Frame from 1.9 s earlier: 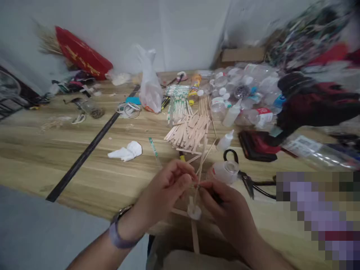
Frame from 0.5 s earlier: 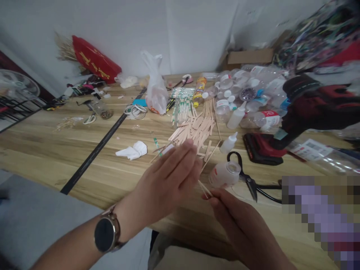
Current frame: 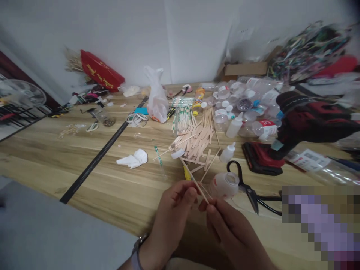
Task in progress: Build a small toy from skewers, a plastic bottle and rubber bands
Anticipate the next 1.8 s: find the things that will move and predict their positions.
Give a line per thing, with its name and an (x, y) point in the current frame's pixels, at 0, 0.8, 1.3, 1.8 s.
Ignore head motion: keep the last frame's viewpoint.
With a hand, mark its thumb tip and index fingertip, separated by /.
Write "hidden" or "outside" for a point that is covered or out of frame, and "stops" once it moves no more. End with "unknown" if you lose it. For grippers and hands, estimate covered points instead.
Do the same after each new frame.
wooden skewer propeller with white bottle cap: (188, 173) (189, 175) (186, 167) (183, 159)
left hand: (201, 186)/(204, 191) (194, 182)/(203, 188) (186, 175)/(185, 178) (192, 167)/(195, 176)
right hand: (206, 202)/(203, 220) (199, 203)/(186, 194) unknown

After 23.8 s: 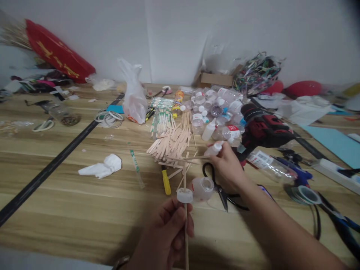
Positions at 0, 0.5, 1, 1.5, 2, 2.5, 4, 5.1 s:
wooden skewer propeller with white bottle cap: (185, 197) (183, 195) (201, 209) (206, 157) (239, 101) (251, 116) (225, 132) (225, 161)
thin pale string: hidden (212, 208) (217, 211) (222, 214) (227, 217) (256, 231) (218, 220) (235, 254)
left hand: (190, 205)/(189, 211) (189, 199)/(185, 205) (210, 216)/(205, 216) (214, 167)/(208, 176) (233, 112)/(248, 116) (254, 124)/(249, 138) (229, 141)/(225, 149) (235, 168)/(223, 171)
right hand: (208, 154)/(211, 147) (207, 151)/(210, 144) (199, 203)/(199, 191) (212, 202)/(205, 187) (226, 232)/(215, 231) unknown

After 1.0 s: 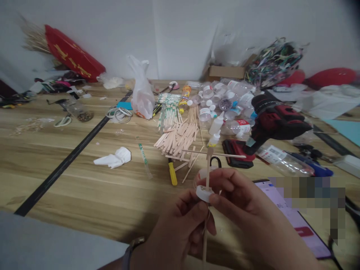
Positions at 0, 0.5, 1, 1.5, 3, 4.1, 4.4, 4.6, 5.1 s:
wooden skewer propeller with white bottle cap: (205, 195) (210, 144) (245, 87) (258, 101) (231, 121) (230, 150) (225, 163) (222, 164) (219, 167)
thin pale string: (221, 197) (226, 200) (231, 202) (257, 209) (223, 209) (240, 243) (245, 252) (243, 252) (237, 243)
left hand: (214, 199)/(210, 203) (218, 152)/(213, 162) (239, 98)/(253, 102) (260, 110)/(255, 124) (235, 130)/(231, 138) (240, 156)/(229, 161) (236, 170)/(224, 173) (234, 176)/(222, 173) (230, 177)/(215, 175)
right hand: (204, 189)/(204, 180) (218, 194)/(211, 179) (232, 222)/(220, 222) unknown

